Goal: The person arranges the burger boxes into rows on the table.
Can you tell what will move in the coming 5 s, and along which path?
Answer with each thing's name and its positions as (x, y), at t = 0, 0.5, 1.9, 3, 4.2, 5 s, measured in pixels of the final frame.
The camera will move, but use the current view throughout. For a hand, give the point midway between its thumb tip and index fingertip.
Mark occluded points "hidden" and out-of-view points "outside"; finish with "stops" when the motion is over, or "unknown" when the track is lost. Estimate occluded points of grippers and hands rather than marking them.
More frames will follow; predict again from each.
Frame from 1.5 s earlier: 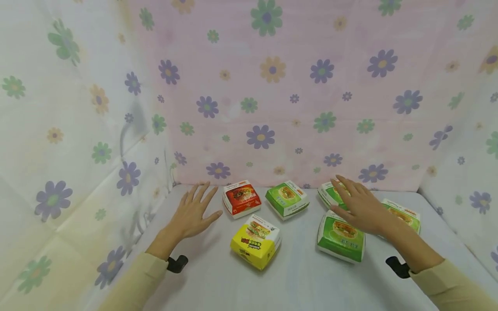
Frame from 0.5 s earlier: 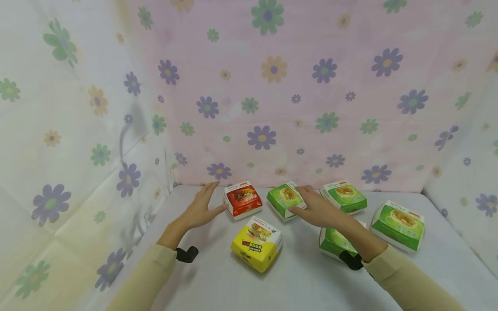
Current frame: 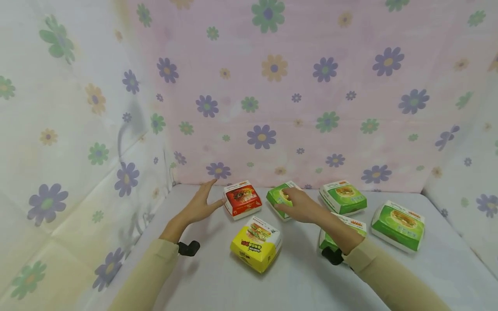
left hand: (216, 189) (218, 187) (220, 189) (223, 197) (220, 192) (223, 198)
right hand: (273, 198) (264, 204) (248, 197) (251, 194) (251, 203) (246, 203)

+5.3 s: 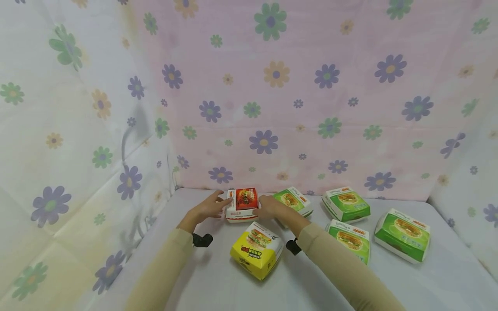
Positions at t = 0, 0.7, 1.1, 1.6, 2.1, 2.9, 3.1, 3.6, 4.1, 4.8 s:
red burger box: (242, 205) (243, 205) (241, 207) (241, 206) (242, 206) (240, 204) (240, 205) (236, 198) (230, 196) (229, 197)
left hand: (222, 196) (226, 196) (226, 203) (221, 196) (224, 197) (224, 205) (224, 205) (219, 198) (215, 196) (212, 196)
right hand: (251, 210) (251, 211) (252, 207) (254, 208) (253, 214) (249, 212) (249, 212) (244, 205) (237, 202) (238, 203)

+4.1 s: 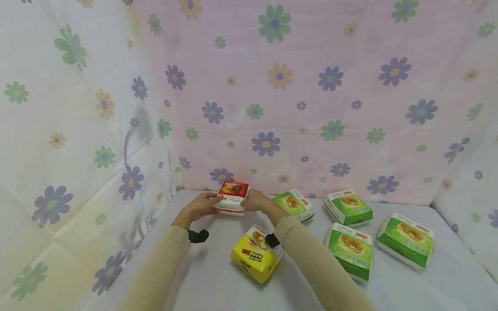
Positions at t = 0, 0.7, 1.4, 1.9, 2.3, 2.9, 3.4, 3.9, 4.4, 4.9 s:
left hand: (217, 197) (213, 197) (206, 205) (228, 232) (237, 241) (236, 237) (234, 235) (237, 238) (237, 233) (235, 240)
right hand: (239, 203) (239, 204) (251, 207) (262, 226) (264, 232) (268, 242) (264, 228) (260, 231) (265, 238) (262, 230)

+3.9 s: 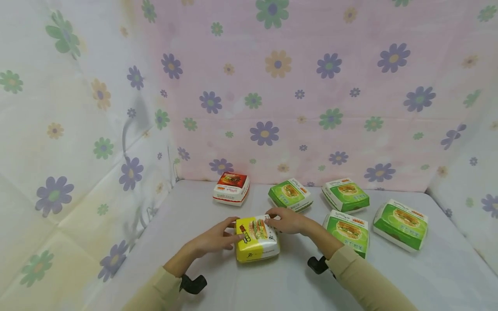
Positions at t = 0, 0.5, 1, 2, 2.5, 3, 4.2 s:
yellow burger box: (257, 238) (253, 236) (253, 236) (253, 234) (252, 233) (251, 234) (236, 232)
left hand: (237, 227) (236, 222) (235, 229) (230, 225) (231, 221) (230, 224) (219, 223)
right hand: (260, 220) (264, 227) (261, 219) (262, 222) (262, 233) (262, 220) (249, 229)

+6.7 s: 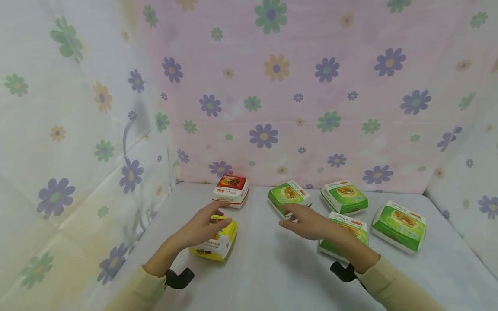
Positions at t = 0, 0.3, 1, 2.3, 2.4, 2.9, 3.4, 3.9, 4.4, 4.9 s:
left hand: (227, 212) (243, 210) (267, 203) (269, 197) (269, 197) (269, 200) (267, 198) (261, 195) (269, 204) (267, 199)
right hand: (273, 215) (288, 209) (301, 188) (296, 199) (296, 200) (299, 184) (297, 192) (298, 193) (295, 193) (295, 204)

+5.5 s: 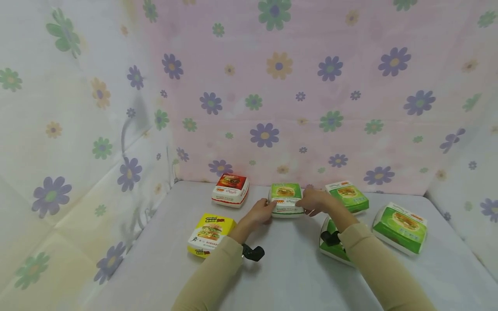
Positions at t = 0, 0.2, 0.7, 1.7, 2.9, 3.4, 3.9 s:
left hand: (268, 202) (268, 202) (265, 196) (262, 197) (314, 230) (316, 229) (310, 225)
right hand: (293, 205) (293, 207) (288, 201) (305, 200) (347, 222) (350, 233) (349, 230)

